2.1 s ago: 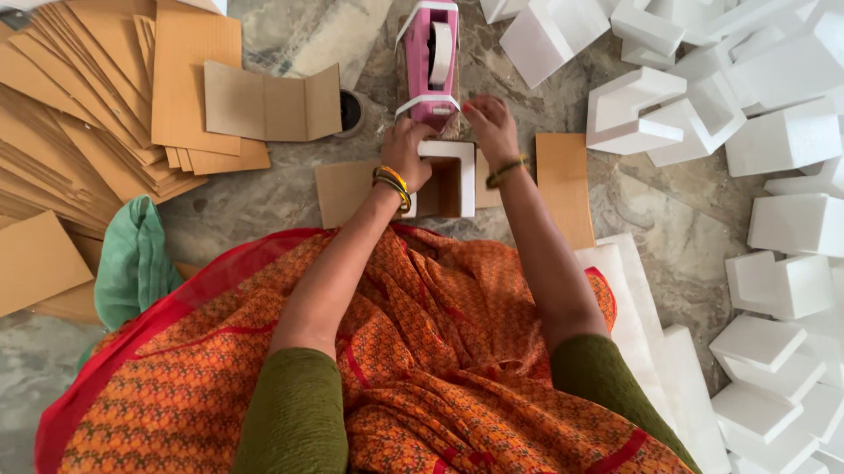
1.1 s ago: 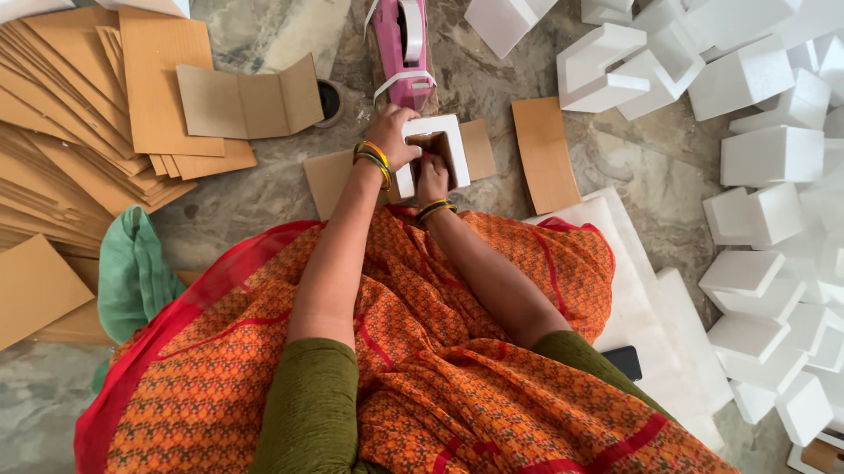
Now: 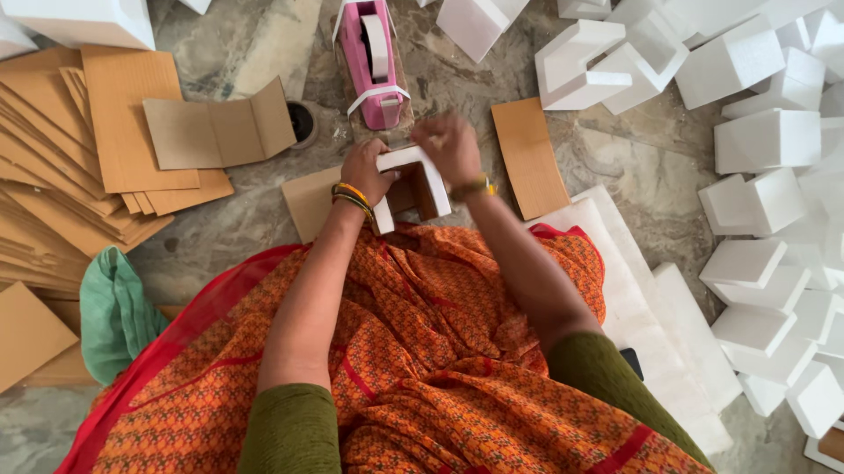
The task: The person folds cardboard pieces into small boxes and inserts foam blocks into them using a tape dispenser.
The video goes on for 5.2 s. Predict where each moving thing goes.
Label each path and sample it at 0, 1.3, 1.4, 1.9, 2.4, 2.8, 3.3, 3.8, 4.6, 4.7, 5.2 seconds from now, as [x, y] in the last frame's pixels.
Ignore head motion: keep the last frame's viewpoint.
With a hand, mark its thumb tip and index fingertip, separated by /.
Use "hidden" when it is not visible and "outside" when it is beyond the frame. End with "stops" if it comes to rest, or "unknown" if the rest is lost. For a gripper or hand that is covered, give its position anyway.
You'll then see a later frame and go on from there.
cardboard-covered U-shaped foam block: [411, 184] [544, 206] [543, 205] [499, 202] [483, 208] [450, 177] [480, 195] [457, 180] hidden hidden hidden
left hand: [396, 174]/[385, 155] [529, 239]/[536, 198] [536, 260]/[536, 194] [458, 148]/[454, 113] [487, 192]/[479, 166] [407, 140]/[416, 149] [442, 174]/[443, 175] [439, 173]/[442, 164] [360, 181]/[358, 181] [355, 185]/[354, 185] [359, 173]/[356, 173]
right hand: [411, 144]/[414, 138] [620, 143]/[568, 157] [621, 146]/[569, 159] [570, 153]/[524, 154] [544, 169]/[498, 176] [512, 187]/[494, 174] [487, 193]/[484, 176] [510, 188]/[488, 179] [793, 287]/[821, 287] outside [694, 192]/[682, 188]

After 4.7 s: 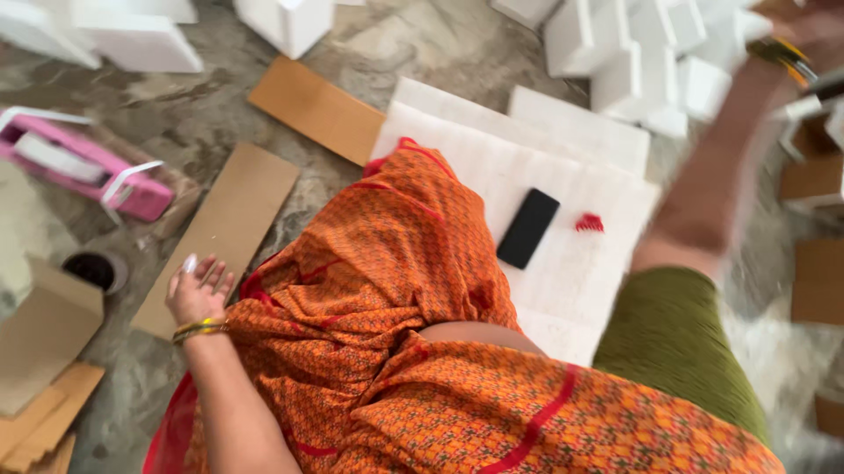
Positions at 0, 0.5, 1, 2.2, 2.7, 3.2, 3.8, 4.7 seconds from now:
white U-shaped foam block: [120, 67] [120, 67] [120, 67] outside [176, 255] [159, 237] stops
long tan cardboard strip: [219, 234] [219, 234] [219, 234] [219, 234] [219, 234] [180, 239] [181, 240] [166, 245]
left hand: [189, 258]/[192, 257] [187, 242]/[186, 244] [193, 245]/[192, 252] [180, 240]/[181, 250] [80, 306]/[80, 312] [124, 308]/[113, 311] [136, 300]/[115, 305] [124, 301]/[94, 312]
right hand: [683, 21]/[701, 16] [463, 18]/[451, 22] [145, 70]/[133, 54] [101, 28]/outside [213, 191]/[175, 135] [220, 176]/[181, 126] stops

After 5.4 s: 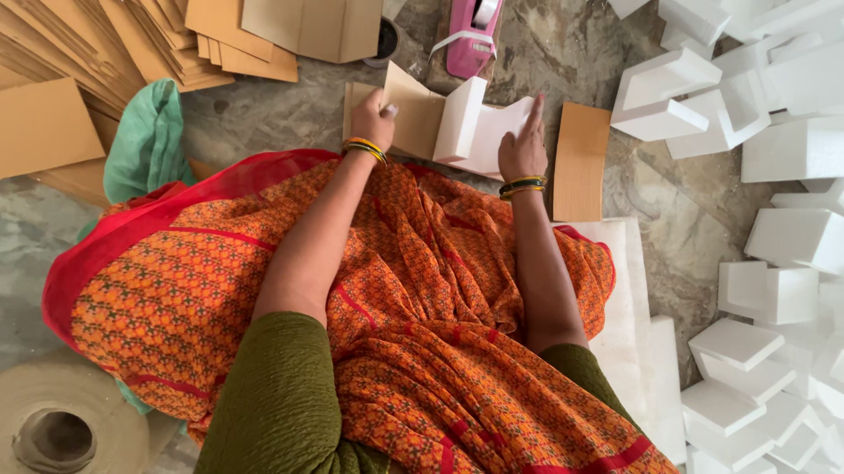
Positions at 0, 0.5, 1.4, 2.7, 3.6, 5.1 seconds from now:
white U-shaped foam block: [480, 128] [468, 130] [459, 127] [451, 138] [456, 142] [470, 148]
long tan cardboard strip: [417, 116] [416, 114] [495, 140] [421, 202] [428, 207] [443, 228]
orange-brown cardboard strip: [580, 161] [580, 161] [580, 161] [580, 161] [598, 128] [465, 156]
left hand: [395, 104]/[388, 91] [411, 108]/[405, 95] [439, 144]/[417, 110] [430, 93]/[428, 88] [439, 95]/[433, 87] [451, 141]/[440, 117]
right hand: [513, 138]/[546, 95] [497, 138]/[532, 97] [529, 148]/[545, 147] [486, 124]/[496, 91] [553, 153]/[600, 128] [453, 181]/[455, 181]

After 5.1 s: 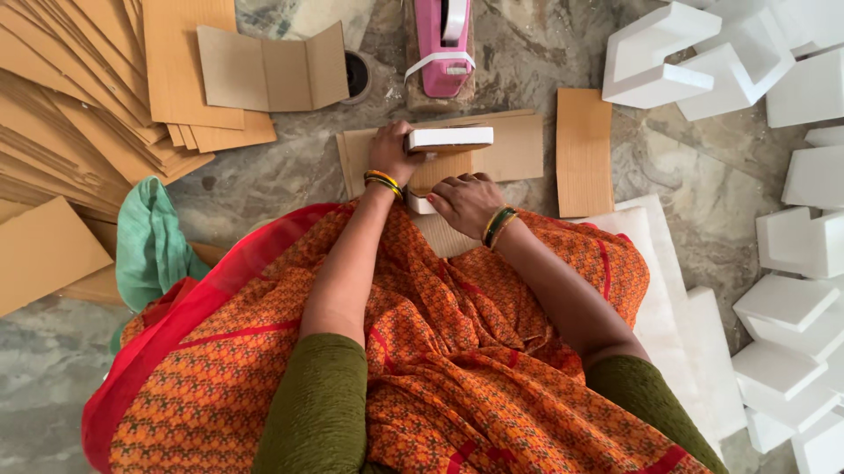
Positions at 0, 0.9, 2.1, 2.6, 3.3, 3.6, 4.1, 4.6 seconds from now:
white U-shaped foam block: [446, 158] [434, 141] [441, 138] [440, 136] [448, 151] [449, 148] [445, 149] [452, 142]
long tan cardboard strip: [444, 234] [433, 212] [433, 206] [432, 208] [440, 217] [442, 215] [435, 221] [444, 214]
orange-brown cardboard strip: [443, 167] [430, 147] [441, 143] [439, 144] [448, 156] [450, 152] [442, 155] [447, 146]
left hand: [428, 153]/[412, 132] [411, 132]/[403, 98] [429, 108]/[434, 89] [447, 119]/[434, 100] [441, 125]/[442, 113] [433, 116]/[436, 110] [426, 131]/[426, 111] [433, 84]/[427, 61]
right hand: [432, 198]/[436, 195] [461, 124]/[460, 98] [459, 133]/[462, 137] [451, 132]/[454, 143] [456, 104]/[456, 108] [470, 114]/[463, 96] [453, 140]/[456, 122] [459, 126]/[464, 102]

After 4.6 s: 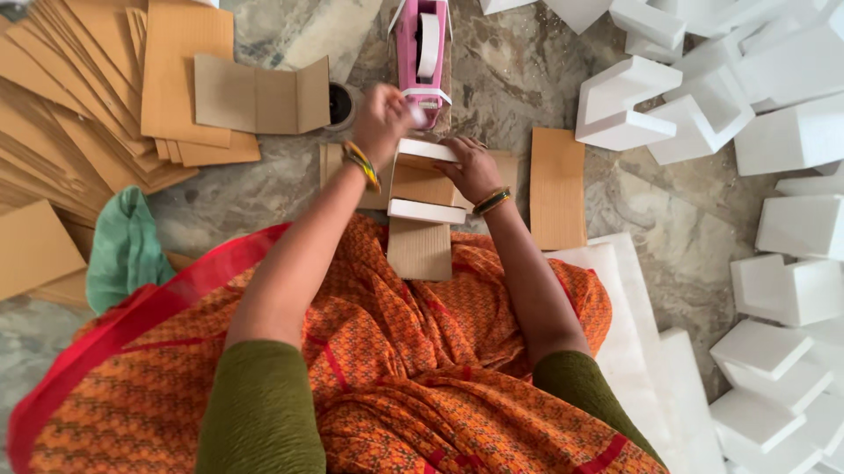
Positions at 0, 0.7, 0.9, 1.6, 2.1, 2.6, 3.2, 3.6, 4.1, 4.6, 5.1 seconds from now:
white U-shaped foam block: [429, 179] [429, 185] [431, 188] [433, 193] [435, 197] [447, 162] [448, 165] [447, 200] [419, 190] [412, 185] [415, 180]
long tan cardboard strip: [421, 246] [420, 253] [420, 256] [419, 258] [425, 257] [407, 226] [440, 131] [439, 227] [415, 211] [405, 221] [414, 215]
orange-brown cardboard strip: [423, 182] [434, 195] [434, 197] [428, 196] [430, 200] [442, 158] [449, 187] [451, 213] [421, 195] [414, 191] [416, 186]
left hand: [413, 126]/[408, 106] [423, 178]/[405, 152] [418, 186]/[387, 135] [427, 132]/[422, 136] [420, 151]/[416, 151] [421, 150]/[416, 143] [420, 154]/[420, 127] [449, 197]/[464, 118] [410, 157]/[413, 152] [406, 162]/[408, 139] [417, 155]/[414, 136]
right hand: [435, 165]/[441, 143] [438, 171]/[444, 149] [439, 173]/[444, 150] [444, 180]/[447, 156] [444, 181]/[448, 159] [479, 151]/[494, 130] [456, 162]/[459, 135] [457, 170]/[460, 136] [434, 175]/[437, 144] [412, 172]/[421, 147] [462, 121]/[459, 110]

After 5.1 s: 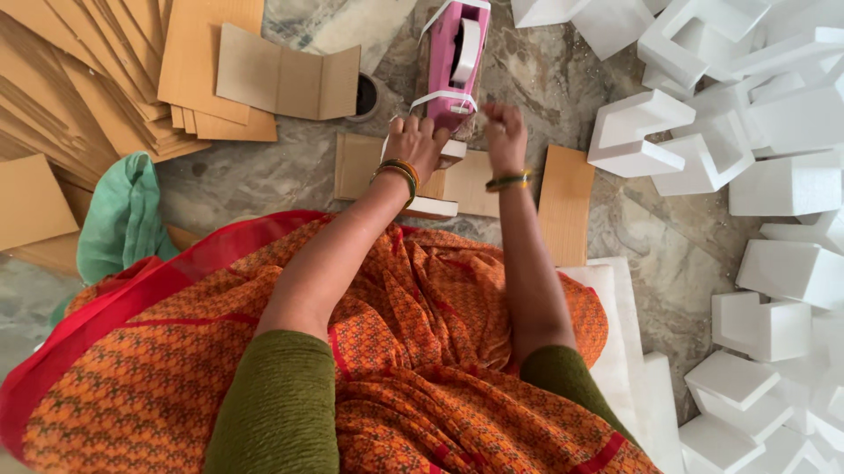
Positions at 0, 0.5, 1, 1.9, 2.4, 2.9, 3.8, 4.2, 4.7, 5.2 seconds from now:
white U-shaped foam block: [433, 178] [440, 172] [435, 180] [433, 190] [419, 170] [418, 170] [417, 172] [416, 172] [420, 164] [442, 168]
long tan cardboard strip: [427, 213] [432, 208] [427, 216] [427, 204] [406, 185] [405, 198] [407, 205] [407, 207] [410, 200] [428, 208]
orange-brown cardboard strip: [433, 184] [438, 177] [432, 188] [432, 195] [416, 172] [414, 171] [415, 172] [412, 172] [415, 165] [438, 167]
left hand: [439, 153]/[437, 132] [433, 143]/[438, 131] [445, 166]/[440, 143] [436, 168]/[437, 149] [391, 290]/[391, 265] outside outside outside [376, 465]/[360, 464] [424, 150]/[424, 115]
right hand: [487, 123]/[485, 112] [465, 156]/[469, 159] [449, 169]/[445, 177] [450, 154]/[444, 149] [444, 161]/[446, 139] [448, 159]/[448, 143] [445, 162]/[447, 145] [444, 162]/[447, 144] [448, 155]/[451, 136] [467, 161]/[474, 130]

